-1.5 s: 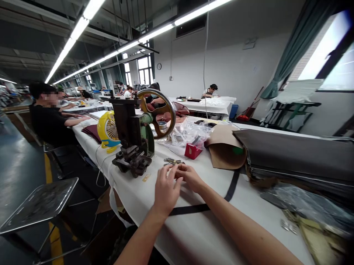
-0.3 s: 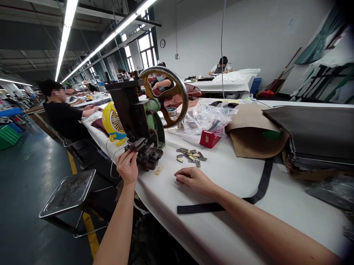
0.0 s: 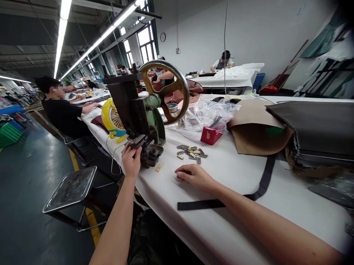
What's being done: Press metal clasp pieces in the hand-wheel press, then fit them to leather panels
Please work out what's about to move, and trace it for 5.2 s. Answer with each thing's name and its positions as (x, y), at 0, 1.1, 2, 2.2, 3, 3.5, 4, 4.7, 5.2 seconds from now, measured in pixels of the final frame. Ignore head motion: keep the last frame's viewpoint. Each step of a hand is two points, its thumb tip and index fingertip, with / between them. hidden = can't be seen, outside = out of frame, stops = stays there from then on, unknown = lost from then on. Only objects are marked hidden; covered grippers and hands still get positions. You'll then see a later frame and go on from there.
small metal clasp piece: (134, 146) hidden hidden (130, 152) hidden hidden hidden hidden hidden
small metal clasp piece: hidden hidden hidden hidden (165, 161) (134, 147) (134, 146) (134, 143) hidden
left hand: (139, 149)/(141, 146) (144, 157)/(133, 149) (138, 146)/(138, 148) (133, 151)/(135, 153) (167, 168)/(168, 158) (136, 151)/(135, 149) (137, 149)/(138, 147) (140, 155)/(138, 145) (138, 156)/(135, 149)

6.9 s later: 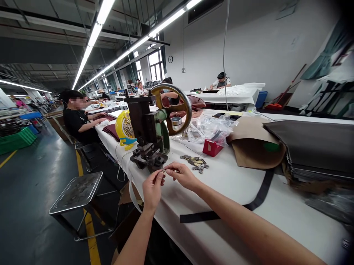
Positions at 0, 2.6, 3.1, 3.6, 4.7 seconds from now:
small metal clasp piece: (164, 171) hidden hidden (137, 156) (137, 159)

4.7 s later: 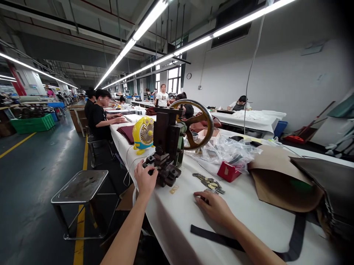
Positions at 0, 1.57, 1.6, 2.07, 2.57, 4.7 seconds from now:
bunch of metal clasp pieces: (210, 183) hidden hidden (199, 199) (200, 201) (204, 194)
small metal clasp piece: hidden hidden hidden hidden (188, 193) (180, 188)
left hand: (155, 168)/(156, 168) (243, 215)/(242, 205) (228, 208)/(227, 199) (195, 194)/(198, 189) (187, 188)/(186, 189) (178, 192)/(176, 187)

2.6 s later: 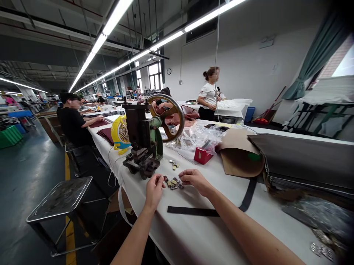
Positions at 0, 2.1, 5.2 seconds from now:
small metal clasp piece: (165, 179) (157, 176) hidden
left hand: (164, 174)/(164, 176) (155, 180)/(154, 176) (141, 166)/(134, 157)
right hand: (180, 178)/(179, 177) (170, 181)/(168, 184) unknown

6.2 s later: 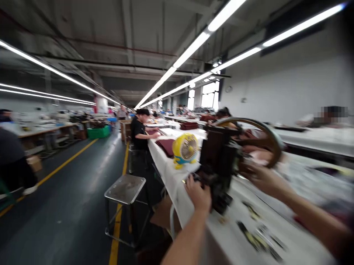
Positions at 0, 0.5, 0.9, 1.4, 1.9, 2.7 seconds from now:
bunch of metal clasp pieces: (260, 239) (247, 228) (266, 244) stops
small metal clasp piece: hidden hidden hidden (258, 231) (265, 243) (229, 213)
left hand: (205, 185)/(204, 185) (185, 203)/(184, 204) (236, 236)/(230, 225) (267, 236)/(258, 227) (275, 253)/(267, 242) (226, 211)/(226, 208)

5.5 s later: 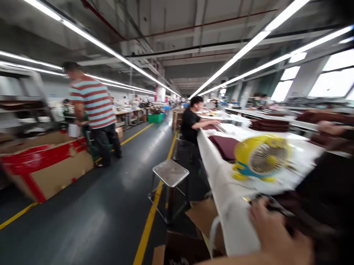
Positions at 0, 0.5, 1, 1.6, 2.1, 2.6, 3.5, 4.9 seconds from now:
small metal clasp piece: hidden (274, 223) (282, 221) (286, 220) hidden hidden hidden hidden
small metal clasp piece: hidden hidden hidden hidden outside outside (292, 221) hidden

